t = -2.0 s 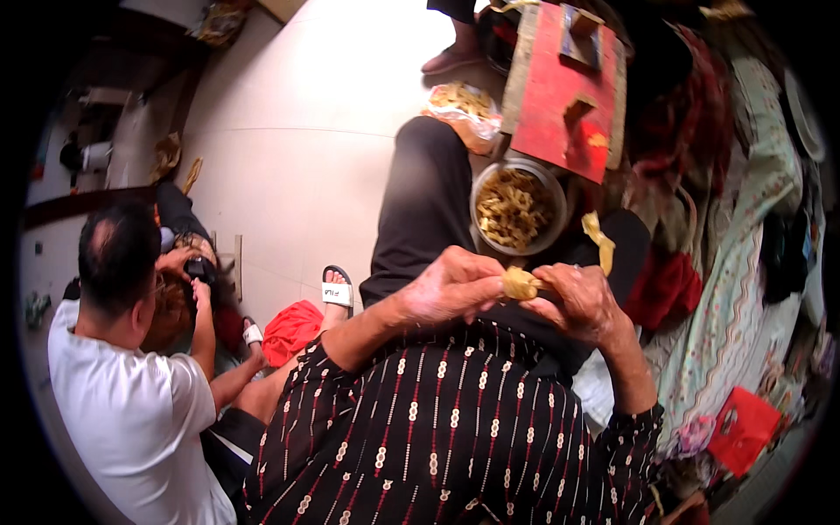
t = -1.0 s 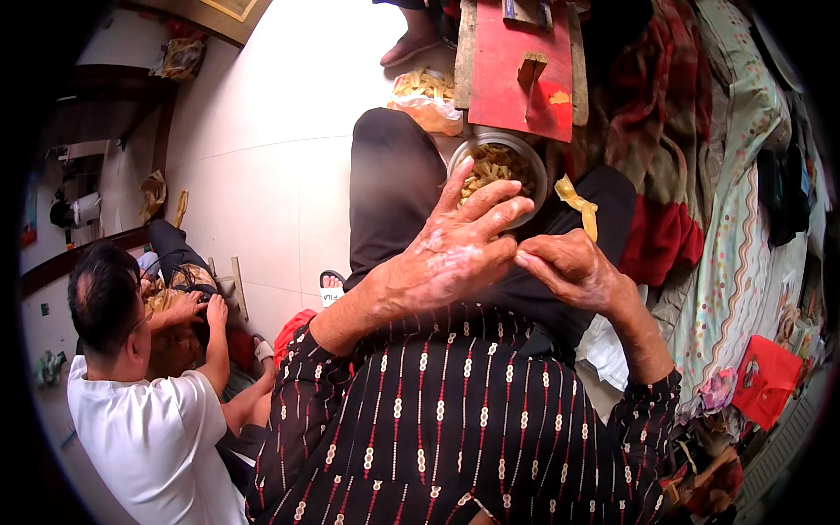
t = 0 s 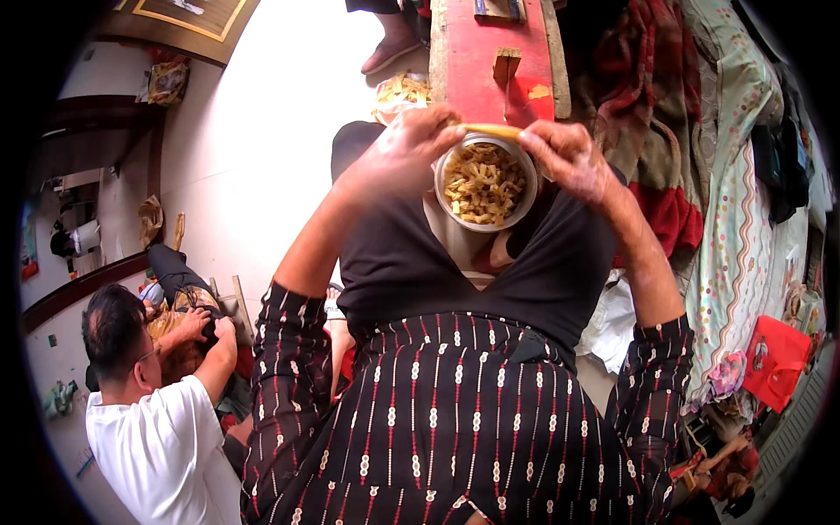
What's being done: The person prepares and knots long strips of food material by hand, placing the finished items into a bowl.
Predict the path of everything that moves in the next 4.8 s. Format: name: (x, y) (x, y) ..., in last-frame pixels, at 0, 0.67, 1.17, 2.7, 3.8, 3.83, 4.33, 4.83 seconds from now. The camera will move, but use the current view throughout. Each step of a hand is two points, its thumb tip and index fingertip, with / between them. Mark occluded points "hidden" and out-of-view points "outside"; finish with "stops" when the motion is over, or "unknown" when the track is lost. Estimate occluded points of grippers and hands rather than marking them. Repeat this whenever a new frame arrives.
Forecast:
knotted yellow tofu skin strip: (501, 131) (518, 90) (538, 139) (453, 265) (501, 196) (502, 195) (482, 213) (483, 225)
left hand: (463, 130)/(460, 131) (499, 85)/(488, 93) (473, 159)/(472, 135) (413, 274)/(396, 276) (488, 221)/(485, 213) (483, 222)/(477, 211) (465, 212)/(473, 196) (469, 231)/(483, 221)
right hand: (523, 138)/(528, 147) (531, 97)/(534, 109) (550, 151)/(552, 159) (483, 271)/(489, 276) (513, 193)/(502, 222) (512, 195)/(500, 222) (485, 226)/(473, 232) (486, 249)/(474, 239)

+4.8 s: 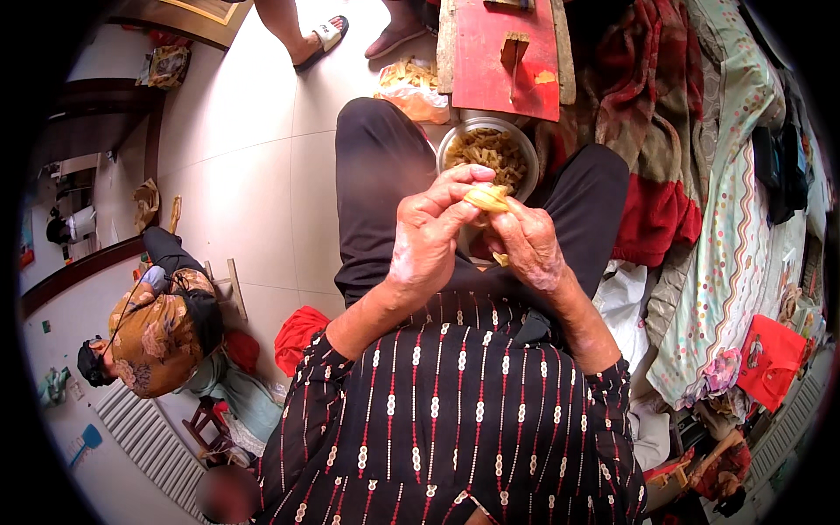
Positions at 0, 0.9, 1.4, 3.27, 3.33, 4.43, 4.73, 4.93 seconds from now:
knotted yellow tofu skin strip: (488, 199) (497, 219) (493, 244) (512, 102) (514, 98) (560, 137) (552, 132) (538, 192)
left hand: (475, 203)/(489, 194) (484, 224)/(502, 230) (461, 243)/(459, 265) (490, 99)/(482, 101) (492, 92)/(484, 95) (499, 127)/(488, 119) (545, 208)/(540, 190) (513, 214)/(501, 223)
right hand: (491, 224)/(479, 214) (513, 235)/(513, 211) (526, 253)/(532, 240) (536, 112)/(537, 121) (535, 105)/(534, 113) (561, 87)/(552, 102) (565, 103)/(550, 117) (568, 133)/(551, 149)

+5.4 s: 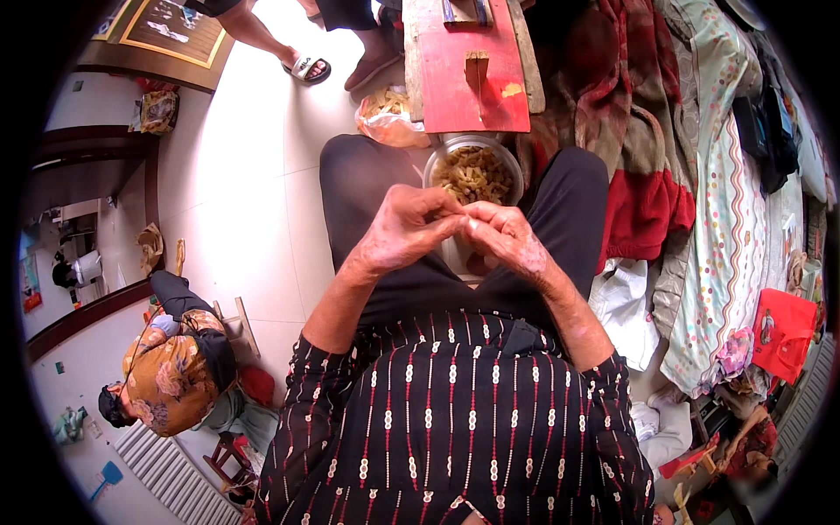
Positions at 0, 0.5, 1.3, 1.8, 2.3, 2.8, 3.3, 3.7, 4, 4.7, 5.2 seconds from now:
knotted yellow tofu skin strip: (466, 219) (496, 204) (510, 224) (503, 236) (486, 233) (488, 240) (493, 253) (494, 239) (488, 256) (469, 267) (444, 290)
left hand: (463, 222)/(462, 215) (473, 205)/(472, 199) (483, 247)/(476, 222) (488, 243)/(482, 210) (469, 237)/(470, 217) (476, 232)/(487, 244) (455, 274)/(450, 295) (465, 274)/(463, 261) (455, 275)/(438, 297) (434, 262)/(429, 280) (432, 294)/(422, 301)
right hand: (466, 222)/(459, 226) (479, 218)/(468, 229) (491, 225)/(482, 214) (487, 237)/(481, 218) (491, 231)/(488, 212) (490, 231)/(484, 216) (520, 228)/(508, 235) (524, 223)/(512, 229) (517, 235)/(507, 251) (498, 265)/(493, 232) (462, 296)/(461, 286)

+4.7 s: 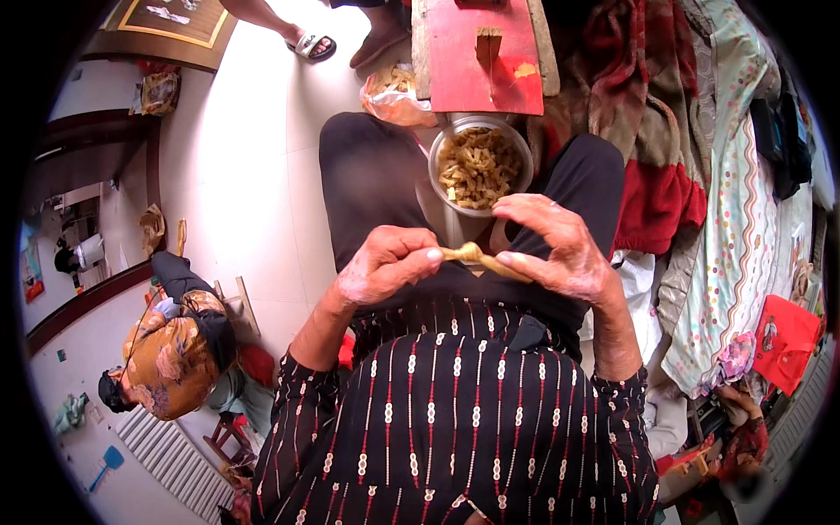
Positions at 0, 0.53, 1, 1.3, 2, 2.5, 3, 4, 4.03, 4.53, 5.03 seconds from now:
knotted yellow tofu skin strip: (475, 256) (448, 280) (493, 95) (493, 74) (499, 71) (540, 100) (517, 112) (504, 74) (505, 74) (504, 76) (504, 144)
left hand: (437, 249)/(431, 267) (434, 284)/(424, 291) (475, 97)/(467, 105) (483, 73)/(480, 82) (483, 68)/(479, 74) (404, 70)/(404, 72) (377, 62)/(372, 48) (483, 74)/(477, 72) (483, 74)/(476, 72) (485, 72)/(481, 75) (396, 54)/(395, 54)
right hand: (506, 255)/(502, 219) (467, 287)/(466, 276) (506, 101)/(509, 101) (508, 78)/(512, 81) (512, 77)/(520, 83) (539, 90)/(528, 92) (530, 100)/(524, 94) (511, 79)/(514, 68) (511, 79)/(514, 68) (511, 80)/(513, 72) (514, 146)/(513, 137)

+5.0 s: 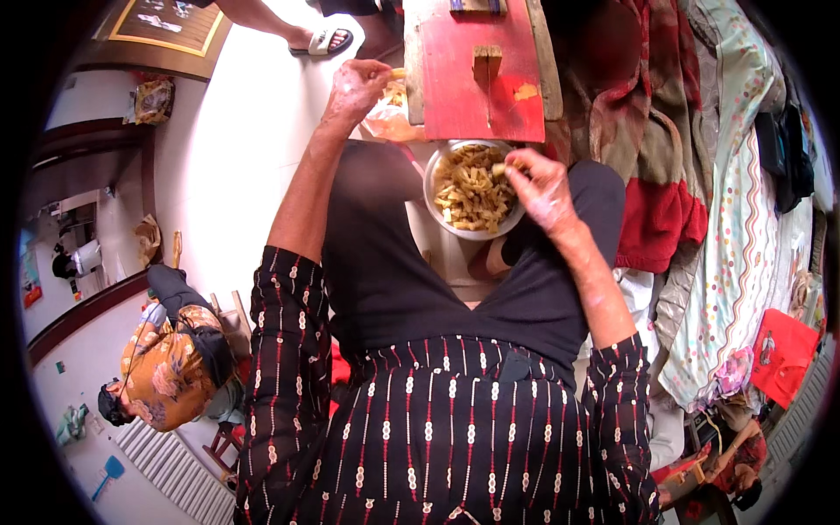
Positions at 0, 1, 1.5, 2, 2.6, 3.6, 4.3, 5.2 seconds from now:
red and tan blanket: (643, 138) (643, 138) (643, 138) (643, 138) (643, 138) (677, 191) (648, 185) (615, 177)
translucent plastic bag: hidden hidden hidden hidden (641, 333) (641, 333) (562, 279) (628, 295)
left hand: (389, 72)/(388, 71) (349, 356)/(347, 348) (358, 366)/(359, 358) (362, 307)/(341, 276) (351, 316)/(318, 282) (613, 288)/(651, 240) (634, 196)/(633, 189) (615, 239)/(621, 241)
right hand: (510, 171)/(509, 161) (530, 233)/(525, 229) (584, 255)/(580, 243) (611, 272)/(608, 264) (566, 282)/(566, 280) (647, 243)/(647, 253) (547, 338)/(545, 346) (631, 270)/(624, 264)

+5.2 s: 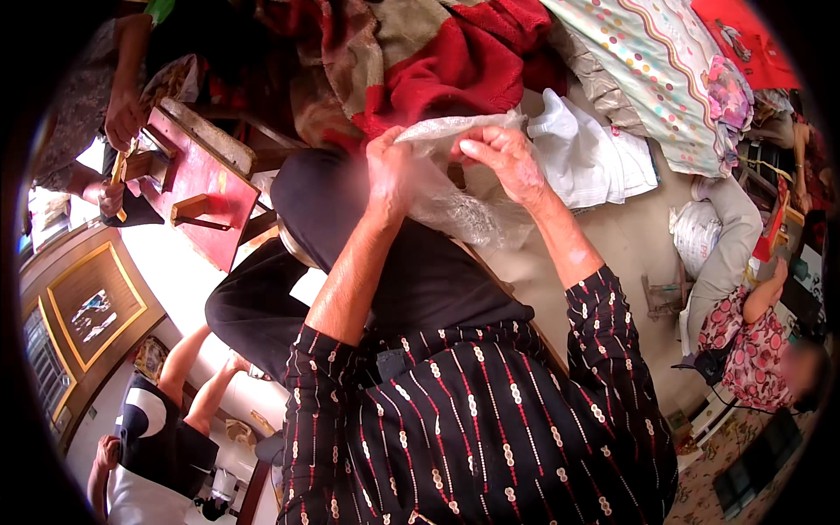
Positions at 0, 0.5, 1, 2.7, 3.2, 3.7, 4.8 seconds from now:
long flat yellow tofu skin strip: hidden hidden hidden hidden (694, 188) (185, 344) (414, 288)
translucent plastic bag: (466, 177) (480, 181) (481, 187) (468, 186) (478, 214) stops
left hand: (413, 142)/(425, 133) (425, 132)/(437, 140) (445, 144)/(454, 152) (421, 127)/(407, 107) (511, 246)/(512, 229) (154, 364)/(137, 331) (347, 259)/(349, 227)
right hand: (464, 143)/(455, 143) (458, 173)/(452, 167) (471, 164)/(465, 159) unknown

